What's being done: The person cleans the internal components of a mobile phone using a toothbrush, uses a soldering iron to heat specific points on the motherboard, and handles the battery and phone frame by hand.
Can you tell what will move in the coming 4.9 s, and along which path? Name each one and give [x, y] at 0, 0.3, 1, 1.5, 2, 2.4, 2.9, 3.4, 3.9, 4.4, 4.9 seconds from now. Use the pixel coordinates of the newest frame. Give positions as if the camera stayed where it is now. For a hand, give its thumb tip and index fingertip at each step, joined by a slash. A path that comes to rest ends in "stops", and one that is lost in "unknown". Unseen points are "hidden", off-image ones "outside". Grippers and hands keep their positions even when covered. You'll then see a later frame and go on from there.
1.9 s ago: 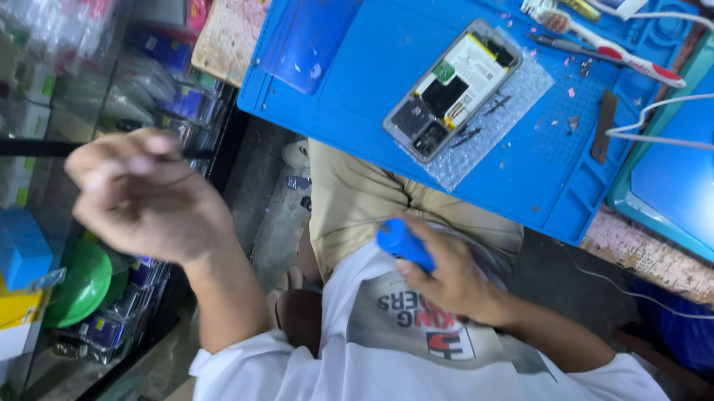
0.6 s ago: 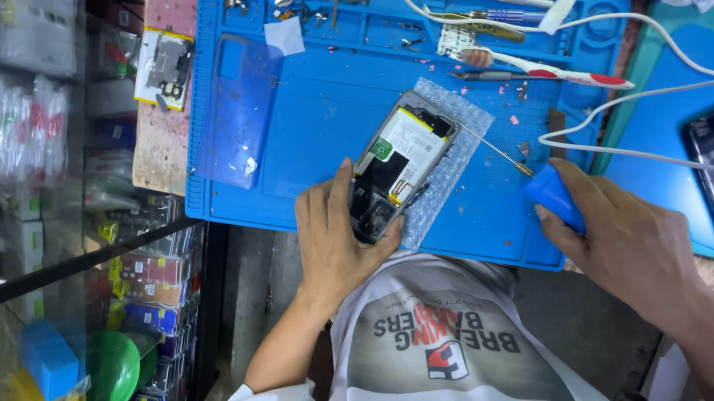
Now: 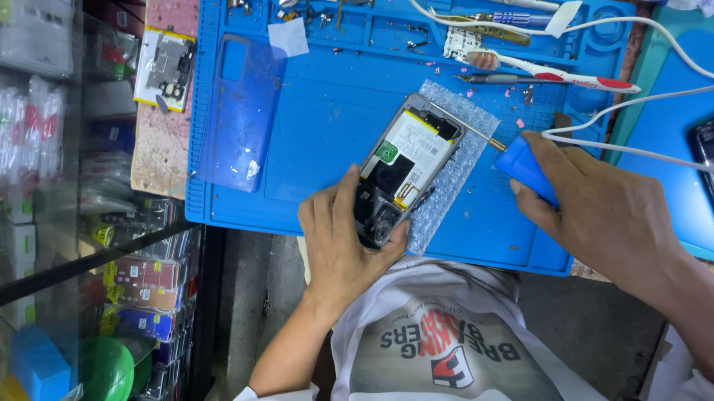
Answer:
blue electric glue remover tool: [528, 169] [522, 157] [565, 186] [559, 205] [562, 198] [596, 183] [599, 229] [558, 233] [549, 232] [534, 230] [575, 244]
opened smartphone with exposed battery: [404, 170] [400, 162] [429, 176] [424, 181] [432, 183] [443, 186] [400, 171] [412, 164] [400, 153] [397, 152] [403, 195]
bubble wrap sheet: [445, 165] [445, 165] [453, 169] [449, 179] [462, 175] [465, 175] [407, 195] [402, 199] stops
left hand: [404, 223]/[350, 168] [403, 221]/[349, 165] [404, 228]/[380, 167] [439, 209]/[436, 159] [451, 212]/[445, 167] [462, 235]/[447, 157] [384, 211]/[433, 158] [437, 241]/[434, 194] [436, 238]/[431, 193] [438, 240]/[433, 192] [464, 272]/[466, 225]
right hand: [520, 189]/[533, 133] [514, 178]/[528, 123] [550, 207]/[572, 151] [549, 226]/[561, 166] [549, 220]/[564, 160] [575, 203]/[595, 146] [582, 245]/[602, 192] [549, 253]/[550, 198] [543, 252]/[549, 198] [528, 248]/[533, 194] [559, 251]/[574, 214]

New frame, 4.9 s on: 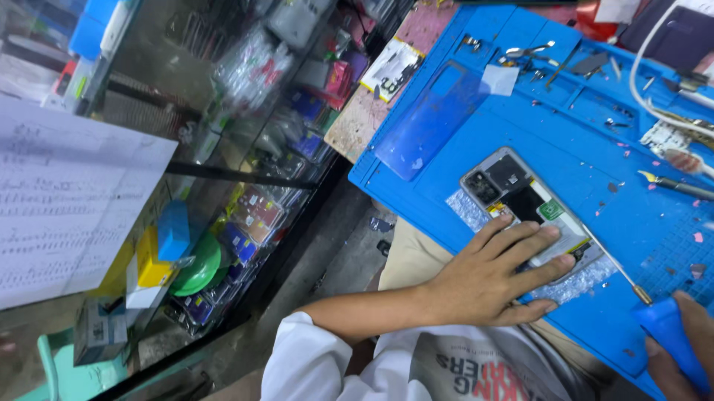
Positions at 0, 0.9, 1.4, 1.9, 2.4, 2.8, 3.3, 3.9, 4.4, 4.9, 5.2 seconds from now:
blue electric glue remover tool: [669, 332] [641, 289] [618, 274] [616, 262] [609, 262] [596, 250] [581, 237] [573, 219] [674, 226] [709, 282] outside
opened smartphone with exposed battery: [530, 207] [513, 186] [511, 189] [508, 196] [504, 203] [505, 206] [507, 207] [509, 208] [515, 185] [505, 188] [506, 167]
bubble wrap sheet: [530, 243] [530, 243] [530, 243] [530, 243] [530, 243] [530, 243] [530, 243] [530, 243] [530, 243] [528, 230] [516, 180]
left hand: [550, 306]/[569, 260] [544, 275]/[558, 230] [543, 276]/[558, 228] [542, 282]/[555, 234] [539, 285]/[550, 236] [540, 286]/[550, 237] [542, 288]/[552, 237] [543, 289]/[555, 238] [531, 278]/[553, 231] [514, 225]/[563, 185] [518, 210]/[555, 202]
right hand: [646, 334]/[677, 301] [630, 312]/[654, 257] [611, 298]/[637, 245] [606, 288]/[625, 233] [600, 285]/[623, 232] [590, 278]/[610, 221] [579, 265]/[594, 208] [569, 246]/[581, 190] [639, 237]/[678, 184] [679, 288]/outside [689, 293]/outside

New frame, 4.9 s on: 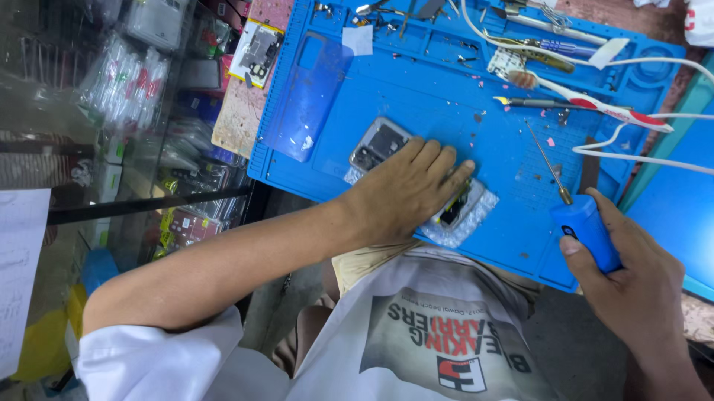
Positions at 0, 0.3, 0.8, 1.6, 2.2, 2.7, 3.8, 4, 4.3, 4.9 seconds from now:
blue electric glue remover tool: [588, 232] [602, 240] [566, 229] [563, 203] [566, 207] [551, 194] [533, 178] [531, 174] [530, 170] [590, 217]
opened smartphone with exposed battery: [415, 172] [415, 151] [449, 175] [439, 173] [437, 175] [439, 178] [439, 181] [439, 180] [440, 178] [407, 160]
bubble wrap sheet: [441, 207] [426, 162] [461, 184] stops
left hand: [428, 204]/[463, 162] [432, 190]/[462, 178] [462, 237]/[427, 154] [447, 217]/[413, 151] [447, 218]/[413, 152] [448, 222]/[413, 154] [447, 225]/[416, 157] [446, 225]/[417, 158] [452, 224]/[416, 153] [407, 212]/[434, 133]
right hand: [567, 240]/[594, 193] [576, 243]/[611, 204] [552, 240]/[569, 195] [555, 222]/[566, 171] [558, 227]/[569, 170] [547, 215]/[550, 162] [530, 200]/[529, 148] [531, 198]/[525, 146] [530, 194]/[525, 140] [577, 229]/[595, 179]

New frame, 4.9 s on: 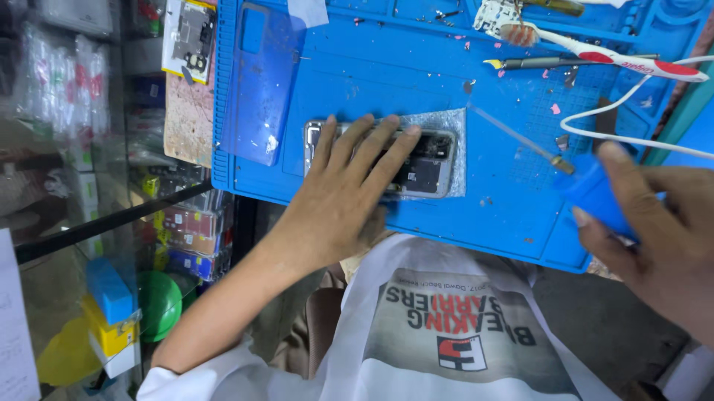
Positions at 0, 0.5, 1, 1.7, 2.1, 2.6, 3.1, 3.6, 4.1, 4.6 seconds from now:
blue electric glue remover tool: [599, 198] [544, 214] [540, 214] [523, 216] [520, 204] [567, 195] [549, 228] [522, 222] [513, 210] [530, 234]
opened smartphone with exposed battery: [380, 158] [390, 175] [393, 177] [397, 177] [397, 175] [387, 173] [385, 179] [381, 169] [401, 182] [402, 180]
bubble wrap sheet: [418, 145] [418, 145] [418, 145] [418, 145] [418, 145] [418, 145] [418, 145] [381, 152] [388, 162] [385, 166]
left hand: [391, 212]/[405, 126] [421, 207]/[377, 129] [429, 210]/[377, 133] [429, 206]/[379, 138] [429, 204]/[380, 138] [446, 153]/[436, 113] [439, 132]/[428, 126] [422, 206]/[399, 154] [444, 208]/[390, 139] [442, 203]/[384, 135]
right hand: [585, 211]/[604, 154] [537, 236]/[542, 179] [535, 234]/[543, 177] [518, 237]/[528, 182] [513, 226]/[523, 170] [550, 211]/[578, 155] [537, 244]/[556, 189] [511, 238]/[527, 184] [503, 229]/[515, 178] [523, 256]/[537, 202]

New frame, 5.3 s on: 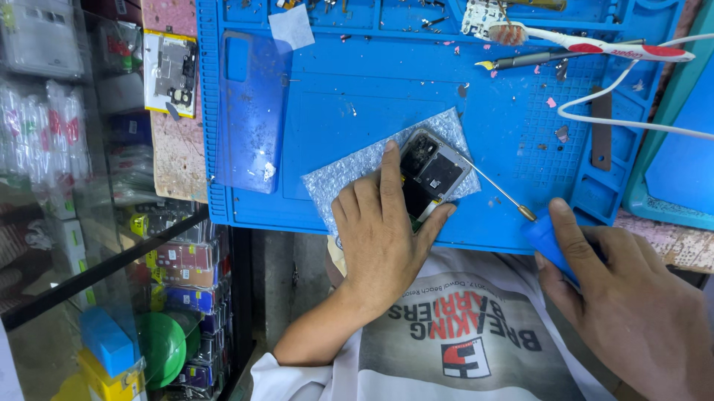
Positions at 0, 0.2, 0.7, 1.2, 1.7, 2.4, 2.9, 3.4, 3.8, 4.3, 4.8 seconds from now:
blue electric glue remover tool: [551, 243] [542, 236] [531, 221] [542, 200] [555, 217] [558, 215] [567, 219] [549, 205] [540, 201] [521, 197] [511, 192]
opened smartphone with exposed battery: [406, 193] [406, 192] [410, 194] [410, 197] [390, 190] [380, 167] [382, 175] [384, 176] stops
left hand: [452, 210]/[388, 147] [452, 212]/[390, 149] [454, 214]/[395, 150] [449, 221]/[400, 149] [428, 227]/[406, 139] [394, 216]/[424, 127] [438, 229]/[398, 191] [441, 233]/[403, 193] stops
right hand: [545, 264]/[557, 206] [537, 262]/[549, 200] [522, 244]/[533, 183] [537, 219]/[533, 160] [548, 237]/[549, 182] [548, 235]/[548, 177] [560, 237]/[554, 183] [549, 227]/[536, 173] [541, 223]/[528, 168] [522, 225]/[509, 163] [516, 219]/[498, 160]

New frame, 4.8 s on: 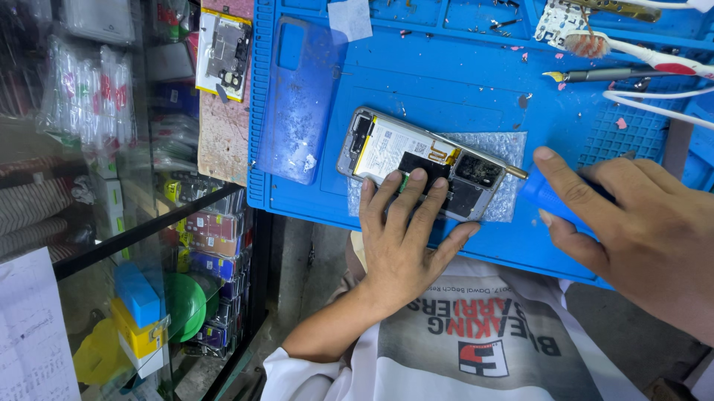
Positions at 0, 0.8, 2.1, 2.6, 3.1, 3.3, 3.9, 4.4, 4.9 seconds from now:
blue electric glue remover tool: [552, 195] [516, 177] [584, 163] [564, 87] [543, 0] stops
opened smartphone with exposed battery: [422, 166] [423, 166] [434, 151] [434, 151] [425, 154] [436, 159] [423, 164] [431, 173] [434, 176]
left hand: [474, 230]/[441, 184] [477, 233]/[444, 186] [384, 207]/[382, 206] [431, 221]/[423, 195] [444, 222]/[434, 183] [448, 224]/[440, 184] [428, 215]/[343, 164] [424, 209]/[346, 163] [425, 208]/[351, 164]
right hand: [553, 223]/[543, 160] [521, 211]/[507, 141] [576, 193]/[584, 136] unknown

